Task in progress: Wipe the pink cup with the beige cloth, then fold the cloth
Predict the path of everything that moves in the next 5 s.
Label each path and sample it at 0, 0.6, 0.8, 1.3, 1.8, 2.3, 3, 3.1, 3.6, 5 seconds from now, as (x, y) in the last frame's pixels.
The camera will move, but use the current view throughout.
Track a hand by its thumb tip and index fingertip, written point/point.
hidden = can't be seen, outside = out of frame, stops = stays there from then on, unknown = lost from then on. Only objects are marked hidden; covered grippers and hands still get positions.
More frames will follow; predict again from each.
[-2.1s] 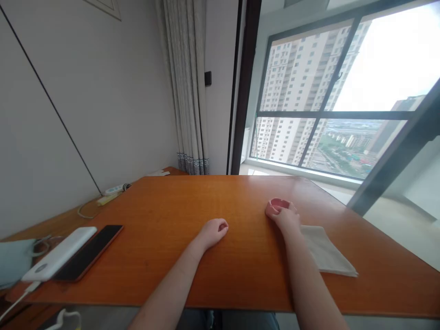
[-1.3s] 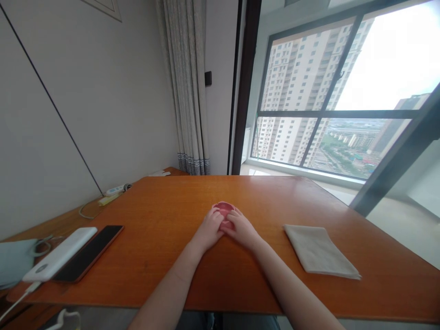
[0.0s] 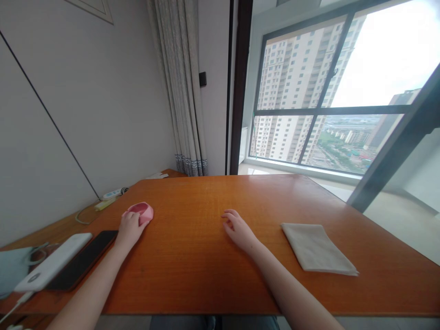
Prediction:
pink faceted cup: (141, 214) (137, 216) (137, 216) (137, 216) (137, 216) (137, 216) (137, 216) (137, 216) (137, 216) (181, 204)
beige cloth: (316, 247) (311, 245) (309, 244) (201, 261) (124, 260) (123, 251) (116, 254) stops
left hand: (147, 220)/(142, 216) (149, 248)/(149, 243) (169, 276)/(172, 272) (195, 258)/(204, 256) (113, 253)/(103, 248) (110, 247)/(107, 238) (221, 234)/(226, 230) (220, 234)/(225, 230) (220, 235)/(227, 228) (184, 216)/(183, 215)
right hand: (225, 223)/(220, 219) (315, 238)/(322, 232) (318, 244)/(324, 240) (217, 258)/(219, 238) (212, 272)/(206, 271) (212, 276)/(205, 275) (213, 231)/(204, 226) (213, 230)/(205, 225) (218, 233)/(206, 224) (228, 210)/(226, 204)

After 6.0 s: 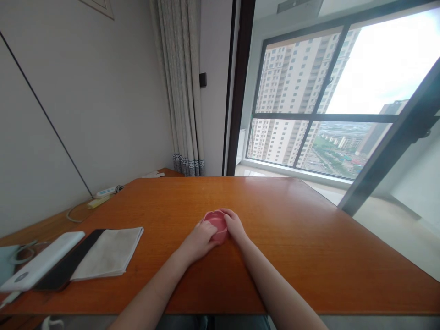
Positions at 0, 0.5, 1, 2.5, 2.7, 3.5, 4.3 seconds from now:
pink faceted cup: (216, 225) (215, 228) (215, 228) hidden (207, 216) (209, 217) (212, 212)
beige cloth: (110, 252) (110, 252) (119, 251) (213, 217) (213, 220) (217, 223) (217, 221)
left hand: (221, 242)/(219, 239) (114, 238)/(114, 232) (116, 236)/(112, 239) unknown
right hand: (224, 216)/(219, 211) (231, 206)/(226, 204) (234, 206)/(230, 201) (210, 229)/(209, 226) (213, 233)/(212, 233) (216, 231)/(215, 233) (216, 228)/(214, 227)

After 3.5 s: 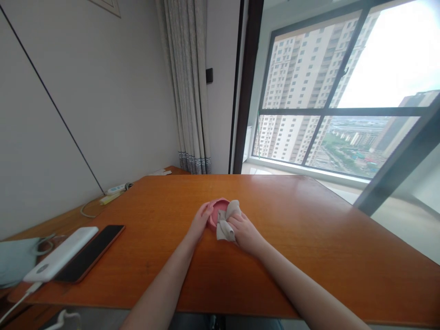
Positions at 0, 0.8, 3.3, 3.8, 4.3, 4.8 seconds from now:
pink faceted cup: (219, 214) (222, 209) hidden (228, 228) (225, 215) (230, 229)
beige cloth: (229, 221) (229, 219) (230, 215) (238, 217) stops
right hand: (226, 229)/(226, 231) (226, 226)/(224, 224) (230, 229)/(221, 215) (240, 221)/(233, 207) (237, 213)/(236, 200) (240, 215)/(233, 208)

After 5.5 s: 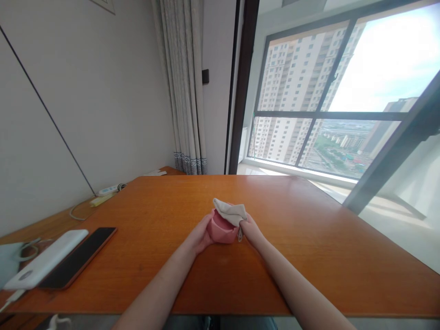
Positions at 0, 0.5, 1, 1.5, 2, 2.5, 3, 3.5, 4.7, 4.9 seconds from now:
pink faceted cup: (223, 227) (225, 222) (210, 213) (215, 212) (223, 225) (227, 221) (228, 217) (220, 216) (225, 222) (224, 228)
beige cloth: (232, 213) (235, 212) (223, 213) (232, 224) (234, 207) (241, 209) (243, 206) (237, 212) (239, 210) (236, 211)
left hand: (215, 212)/(222, 211) (214, 211)/(223, 207) (205, 207)/(207, 203) (212, 212)/(203, 203) (215, 213)/(217, 211) (219, 216)/(220, 216) (215, 212)/(222, 211) (219, 215)/(215, 208) (212, 211)/(219, 214) (219, 217)/(221, 215)
right hand: (232, 217)/(226, 208) (234, 216)/(228, 208) (224, 221)/(221, 208) (230, 212)/(225, 204) (234, 208)/(226, 207) (238, 206)/(231, 206) (240, 208)/(235, 204) (233, 210)/(228, 206) (236, 208)/(229, 205) (236, 208)/(227, 210)

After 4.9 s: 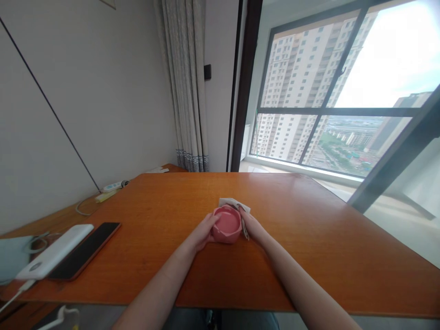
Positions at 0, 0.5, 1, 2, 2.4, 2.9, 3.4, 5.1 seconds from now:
pink faceted cup: (226, 225) (217, 210) (229, 218) (226, 216) (231, 218) (229, 214) (230, 217) hidden
beige cloth: (238, 208) (234, 223) (244, 215) (243, 216) (246, 211) (245, 215) (245, 212) (229, 229)
left hand: (221, 214)/(224, 212) (213, 207)/(211, 204) (219, 211)/(222, 209) (224, 216)/(219, 206) (224, 217)/(220, 207) (216, 209)/(217, 210) (226, 221)/(226, 210) (234, 228)/(233, 222)
right hand: (238, 205)/(230, 207) (231, 211)/(226, 209) (240, 205)/(236, 207) stops

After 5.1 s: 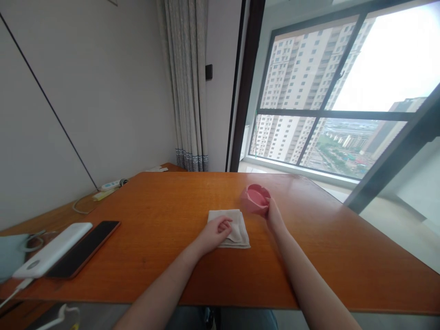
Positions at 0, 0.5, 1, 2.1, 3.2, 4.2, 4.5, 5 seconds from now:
beige cloth: (230, 228) (230, 228) (229, 228) (229, 228) (223, 212) stops
left hand: (234, 228)/(233, 222) (231, 228)/(232, 227) (235, 247)/(232, 239) (234, 246)/(230, 241) (194, 210)/(193, 209) (196, 217)/(199, 215) (195, 219)/(197, 218) (195, 213)/(191, 214)

